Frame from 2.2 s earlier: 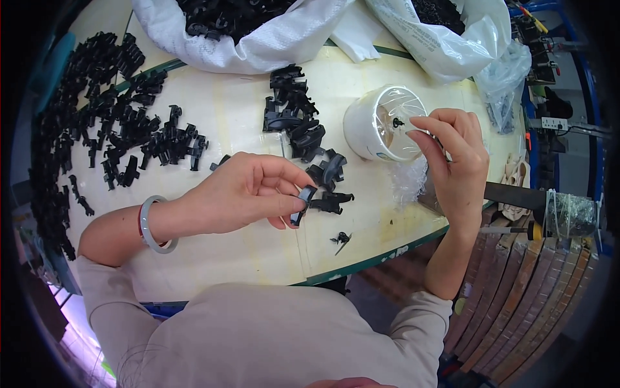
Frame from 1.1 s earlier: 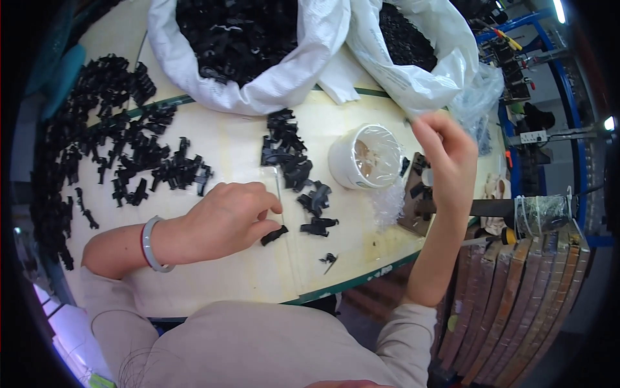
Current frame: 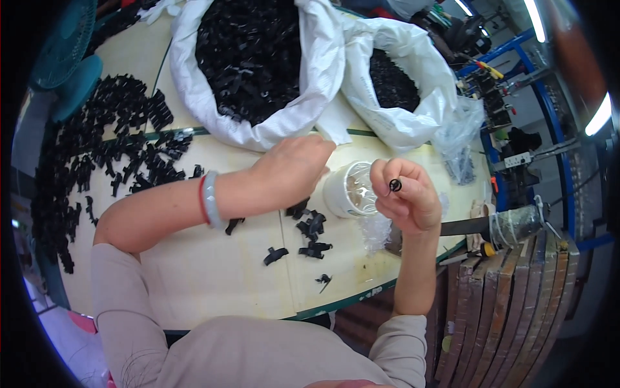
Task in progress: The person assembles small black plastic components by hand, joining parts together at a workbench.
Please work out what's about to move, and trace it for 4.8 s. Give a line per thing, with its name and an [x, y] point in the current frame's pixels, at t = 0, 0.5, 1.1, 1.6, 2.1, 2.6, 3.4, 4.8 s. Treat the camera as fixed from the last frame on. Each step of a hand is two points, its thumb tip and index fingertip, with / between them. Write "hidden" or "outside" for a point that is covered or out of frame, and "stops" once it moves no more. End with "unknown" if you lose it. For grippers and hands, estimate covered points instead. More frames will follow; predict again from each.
small round black plastic cap: [395, 185] [420, 201] hidden hidden [407, 160] hidden hidden [371, 165]
white wiping cloth: [333, 126] [352, 120] [400, 147] [401, 158] [389, 127] [398, 152] [401, 191] [365, 192]
left hand: [326, 172]/[333, 152] [333, 133]/[334, 130] [377, 143]/[388, 148] [371, 158]/[387, 146] [355, 108]/[368, 111] [358, 161]/[383, 83] [234, 174]/[411, 113] [355, 163]/[363, 153]
right hand: [402, 180]/[392, 188] [425, 197]/[415, 204] [397, 166]/[410, 158] [393, 167]/[395, 153] [415, 158]/[398, 163] [412, 150]/[390, 131] [406, 172]/[401, 135] [368, 164]/[386, 157]

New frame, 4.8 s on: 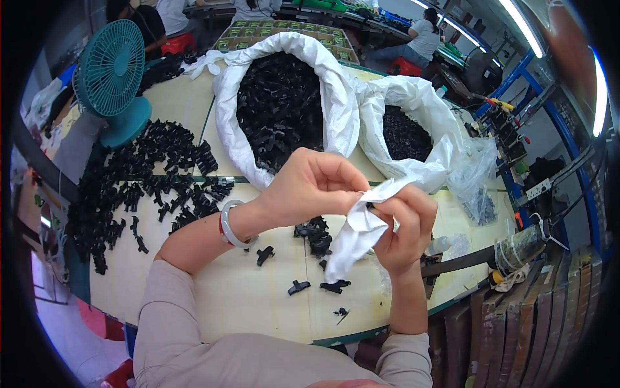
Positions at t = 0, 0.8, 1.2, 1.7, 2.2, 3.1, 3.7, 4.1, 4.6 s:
small round black plastic cap: [371, 205] [393, 200] [392, 198] [398, 227] [351, 259] [343, 278] [335, 275] [318, 277] hidden
white wiping cloth: [362, 223] [358, 156] [369, 151] [356, 162] stops
left hand: [359, 204]/[365, 196] [345, 155]/[348, 149] [353, 166]/[366, 158] [379, 195]/[377, 179] [341, 277]/[363, 229] [335, 290]/[351, 236] [330, 288]/[343, 228] [314, 286]/[323, 227] [229, 255]/[216, 202]
right hand: [370, 205]/[381, 197] [399, 198]/[383, 209] [396, 198]/[386, 205] [403, 227]/[392, 231] [357, 264]/[348, 258] [343, 282]/[350, 277] [335, 283]/[342, 275] [324, 284]/[323, 276] [326, 277]/[320, 270]

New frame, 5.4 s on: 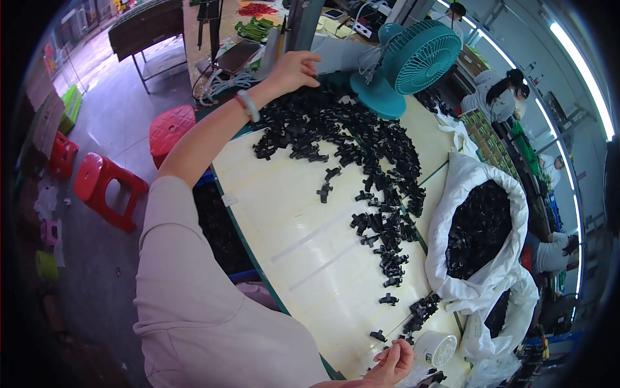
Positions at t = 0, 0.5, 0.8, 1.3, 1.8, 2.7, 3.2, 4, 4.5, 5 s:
small round black plastic cap: hidden hidden hidden hidden hidden hidden hidden [366, 363] [366, 368] [388, 378]
left hand: [315, 85]/[319, 61] [343, 67]/[348, 56] [341, 61]/[348, 57] [338, 68]/[345, 64] [337, 74]/[345, 70] [343, 69]/[343, 68] [342, 61]/[342, 62] [382, 204]/[373, 194] [365, 341]/[373, 335] [368, 342]/[390, 335]
right hand: [397, 346]/[398, 341] [391, 356]/[393, 350] [387, 356]/[388, 352] [385, 356]/[386, 351] [382, 355]/[384, 350] [379, 355]/[381, 351] [380, 355]/[382, 350] [382, 375]/[389, 373] [358, 374]/[371, 372] [378, 380]/[389, 378]

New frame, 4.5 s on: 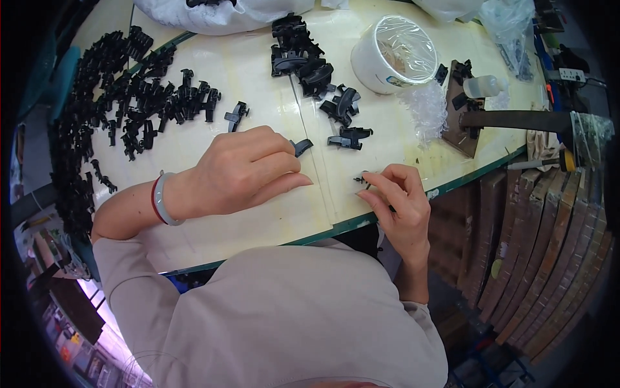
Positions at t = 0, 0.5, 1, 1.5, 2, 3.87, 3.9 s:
black curved plastic clip: [300, 148] [296, 152] [293, 154] [299, 147] [307, 159] hidden hidden
small round black plastic cap: [359, 179] [393, 171] [402, 147] [423, 120] [405, 54] [319, 117] [319, 117]
left hand: [297, 180]/[288, 169] [302, 176]/[304, 139] [293, 143]/[292, 139] [296, 160]/[296, 136] [300, 169]/[295, 158] unknown
right hand: [368, 190]/[371, 176] [390, 180]/[396, 165] [408, 155]/[401, 135] [421, 130]/[428, 114] [430, 72]/[416, 48] [328, 128]/[327, 109] [328, 127]/[327, 110]

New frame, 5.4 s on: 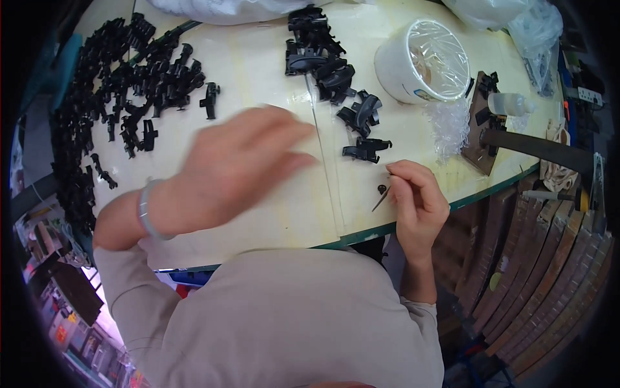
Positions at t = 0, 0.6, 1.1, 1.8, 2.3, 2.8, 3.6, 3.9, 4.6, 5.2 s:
black curved plastic clip: [360, 154] [340, 175] [339, 179] [337, 171] [332, 157] [339, 162] [348, 162] [346, 164] [233, 109] [213, 108]
small round black plastic cap: hidden [408, 174] [416, 172] [416, 170] [450, 139] [436, 63] [357, 150] [349, 152] hidden hidden
small round black plastic cap: [382, 189] [382, 189] [382, 189] [382, 189] [382, 189] [382, 189] [382, 189] [382, 189] [381, 187] [409, 171]
left hand: [291, 158]/[306, 131] [317, 189]/[321, 175] [318, 186]/[337, 172] [321, 178]/[337, 164] [331, 154]/[346, 160] [333, 162]/[347, 159] [336, 161]/[355, 155] [334, 164]/[352, 157] [225, 116]/[229, 95] [357, 172]/[373, 144]
right hand: [393, 180]/[394, 173] [407, 184]/[411, 171] [415, 180]/[421, 164] [416, 180]/[421, 165] [444, 147]/[455, 136] [451, 79]/[451, 64] [364, 163]/[372, 150] [359, 165]/[364, 152] [394, 198]/[396, 182] [414, 181]/[414, 169]

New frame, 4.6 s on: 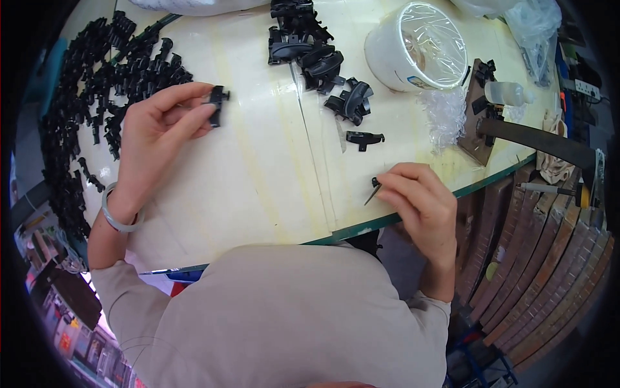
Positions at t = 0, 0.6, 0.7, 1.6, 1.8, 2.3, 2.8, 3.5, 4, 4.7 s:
black curved plastic clip: [217, 105] [195, 105] [195, 105] [195, 105] [195, 105] [195, 105] [195, 105] [195, 105] [195, 105] hidden
black curved plastic clip: [364, 140] hidden hidden [329, 164] [339, 159] [344, 151] [354, 150] [351, 155] [293, 150] [152, 216]
small round black plastic cap: [376, 181] [404, 163] [414, 167] [450, 80] [451, 60] [438, 67] [375, 144] [357, 144] [293, 140] hidden
left hand: [209, 112]/[213, 90] [350, 166]/[366, 137] [362, 167]/[365, 151] [322, 175]/[336, 160] [333, 167]/[353, 145] [333, 153]/[347, 144] [339, 151]/[355, 146] [337, 155]/[354, 148] [277, 155]/[291, 143] [143, 223]/[154, 215]
right hand: [389, 192]/[391, 176] [409, 174]/[409, 161] [418, 174]/[418, 161] [456, 94]/[466, 83] [460, 76]/[467, 64] [449, 83]/[452, 69] [382, 153]/[390, 137] [371, 153]/[373, 136] [340, 157]/[344, 125] [139, 52]/[147, 28]

